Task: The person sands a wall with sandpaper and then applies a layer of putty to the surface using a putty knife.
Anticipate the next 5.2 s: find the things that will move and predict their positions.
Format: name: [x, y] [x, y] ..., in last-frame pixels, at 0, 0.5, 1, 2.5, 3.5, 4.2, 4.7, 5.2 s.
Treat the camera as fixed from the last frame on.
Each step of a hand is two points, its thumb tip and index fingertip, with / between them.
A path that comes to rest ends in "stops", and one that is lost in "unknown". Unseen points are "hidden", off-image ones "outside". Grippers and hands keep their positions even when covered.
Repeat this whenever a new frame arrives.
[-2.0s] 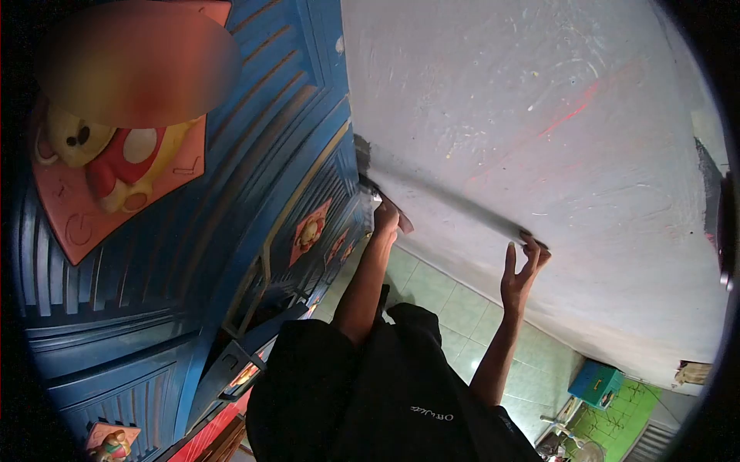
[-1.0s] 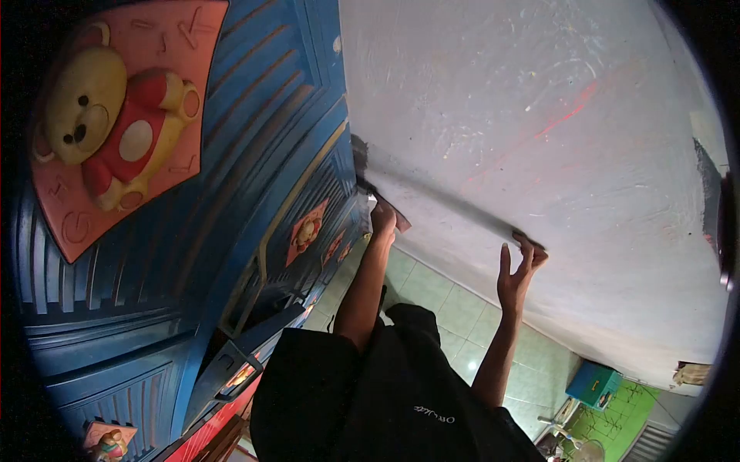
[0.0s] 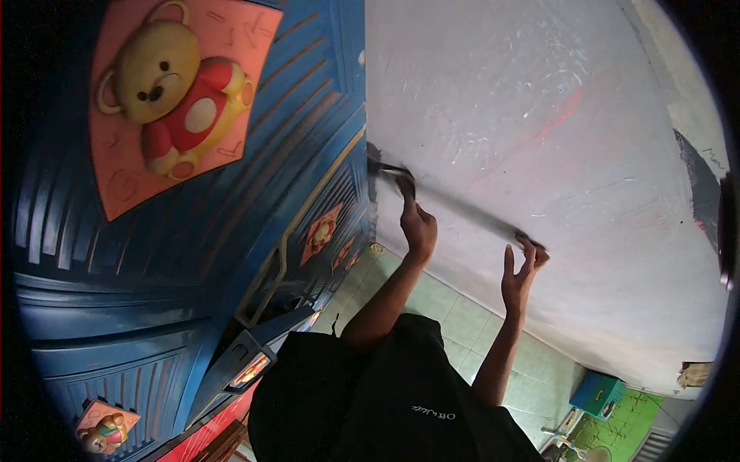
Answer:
folded reddish-brown sandpaper sheet: [401, 179] [398, 190] [398, 156] [405, 164] [400, 169] [398, 169] [407, 182] [416, 189]
left hand: [418, 199]/[402, 175] [407, 197]/[392, 189] [415, 159]/[405, 141] [411, 180]/[405, 170] [416, 178]/[412, 161] [419, 180]/[411, 161] [425, 185]/[418, 165] [437, 198]/[428, 179]

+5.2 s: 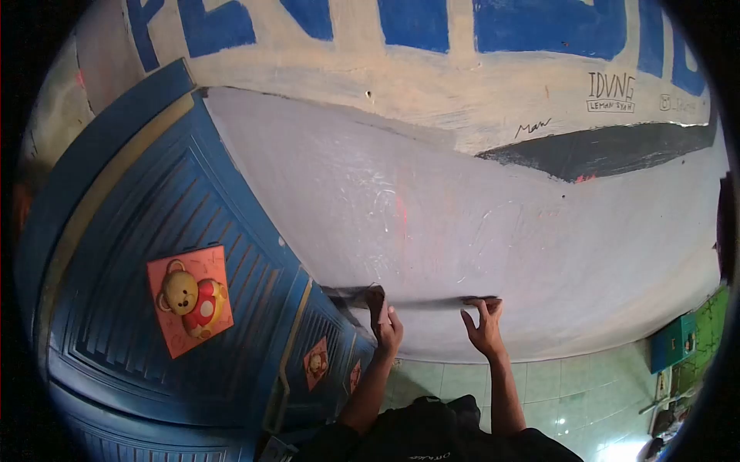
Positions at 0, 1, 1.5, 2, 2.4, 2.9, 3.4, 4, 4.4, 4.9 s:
folded reddish-brown sandpaper sheet: [373, 305] [416, 223] [422, 201] [417, 192] [421, 193] [422, 162] [297, 134] [302, 181] [286, 152] [370, 238]
left hand: [391, 304]/[380, 293] [448, 241]/[439, 206] [464, 220]/[459, 184] [452, 208]/[444, 170] [445, 213]/[455, 170] [439, 194]/[459, 151] [340, 138]/[317, 104] [334, 179]/[311, 156] [322, 159]/[306, 128] [400, 246]/[389, 217]
right hand: [466, 313]/[470, 301] [612, 147]/[628, 130] [591, 138]/[616, 124] [594, 136]/[614, 119] [593, 133]/[615, 119] [599, 135]/[618, 120] [599, 133]/[615, 117] [601, 131]/[618, 116] [600, 132]/[617, 117] [595, 130]/[612, 118]

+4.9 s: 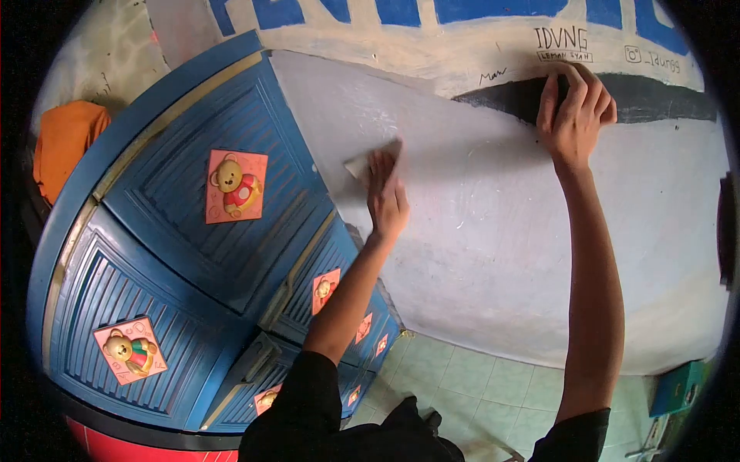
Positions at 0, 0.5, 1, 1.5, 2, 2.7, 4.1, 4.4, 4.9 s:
folded reddish-brown sandpaper sheet: [378, 165] [403, 168] [427, 201] [461, 211] [471, 218] [483, 168] [489, 162] [492, 167] [490, 169]
left hand: [401, 175]/[395, 152] [423, 184]/[417, 157] [440, 216]/[439, 192] [476, 227]/[482, 203] [486, 231]/[502, 214] [511, 188]/[512, 161] [521, 185]/[519, 155] [513, 185]/[515, 154] [505, 185]/[512, 157]
right hand: [550, 76]/[560, 62] [553, 77]/[562, 61] [570, 154]/[588, 142] [574, 150]/[593, 136] stops

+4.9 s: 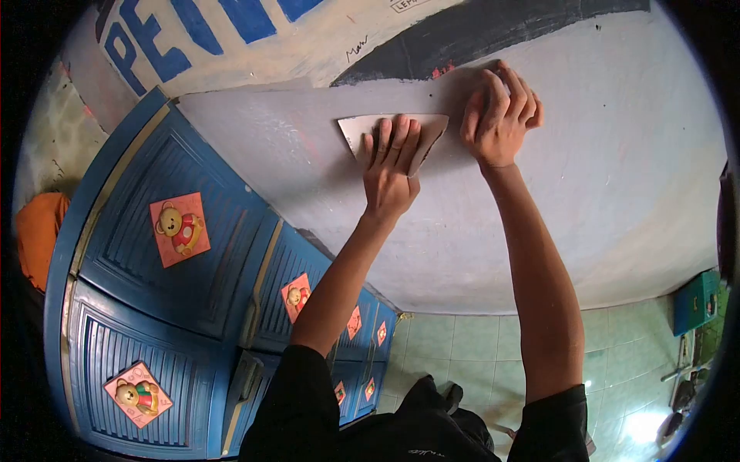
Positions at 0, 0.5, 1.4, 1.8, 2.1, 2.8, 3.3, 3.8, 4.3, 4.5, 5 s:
folded reddish-brown sandpaper sheet: [393, 139] [394, 154] [355, 182] [345, 171] [400, 235] [437, 212] [425, 201] [436, 224] [462, 231] [445, 196] [440, 210]
left hand: [415, 149]/[413, 119] [415, 165]/[408, 137] [388, 184]/[369, 161] [376, 173]/[359, 151] [417, 242]/[408, 224] [445, 229]/[452, 207] [441, 218]/[443, 195] [451, 236]/[448, 215] [480, 229]/[467, 215] [464, 198]/[443, 185] [459, 208]/[438, 201]
right hand: [477, 89]/[487, 69] [477, 89]/[487, 67] [478, 88]/[482, 69] [478, 90]/[488, 69] [484, 87]/[492, 65] [481, 91]/[488, 69] [488, 112]/[517, 93] [589, 242]/[601, 232] [615, 214]/[634, 207] [619, 214]/[633, 210] [623, 217]/[634, 209]

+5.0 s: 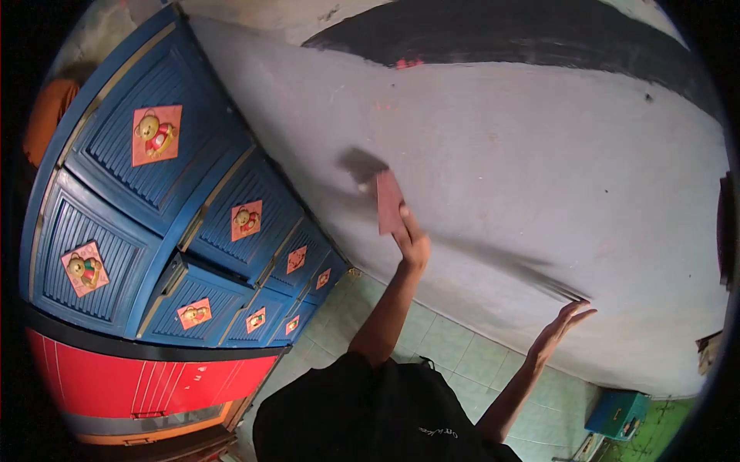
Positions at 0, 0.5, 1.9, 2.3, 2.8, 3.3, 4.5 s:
folded reddish-brown sandpaper sheet: [386, 200] [337, 186] [345, 227] [349, 236] [367, 243] [380, 239] [386, 237]
left hand: [403, 207]/[391, 189] [358, 183]/[360, 180] [338, 214]/[346, 209] [343, 220]/[352, 215] [362, 230]/[368, 226] [372, 231]/[384, 228] [374, 228]/[392, 225]
right hand: [573, 309]/[593, 307] [576, 308]/[596, 314] [449, 243]/[484, 246] [441, 241]/[490, 243] [450, 240]/[497, 250] [455, 240]/[499, 250] [447, 242]/[489, 237]

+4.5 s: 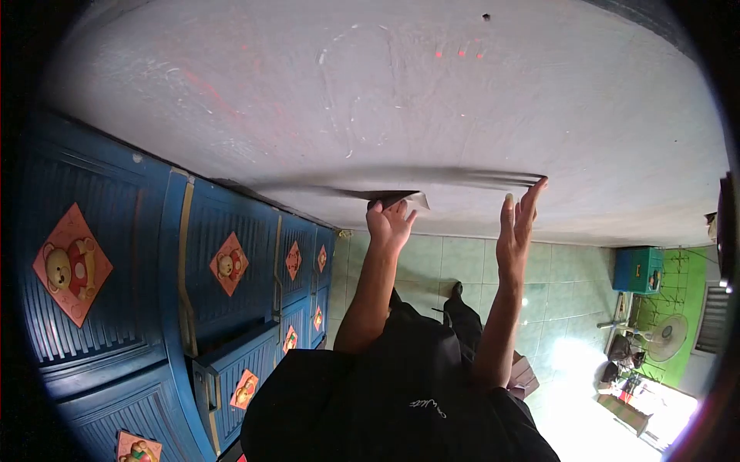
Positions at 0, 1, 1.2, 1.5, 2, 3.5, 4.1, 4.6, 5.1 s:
folded reddish-brown sandpaper sheet: [399, 202] [403, 202] [403, 211] [409, 210] [425, 207] [432, 205] [422, 205] [432, 200] [431, 207]
left hand: [381, 198]/[398, 186] [386, 195]/[401, 182] [389, 202]/[402, 189] [396, 201]/[408, 189] [413, 201]/[423, 189] [417, 200]/[427, 187] [401, 198]/[416, 186] [416, 186]/[425, 173] [417, 193]/[426, 182]
right hand: [508, 198]/[544, 178] [537, 213]/[577, 189] [546, 217]/[577, 194] [558, 219]/[582, 198] [562, 210]/[590, 188] [566, 216]/[584, 189] unknown

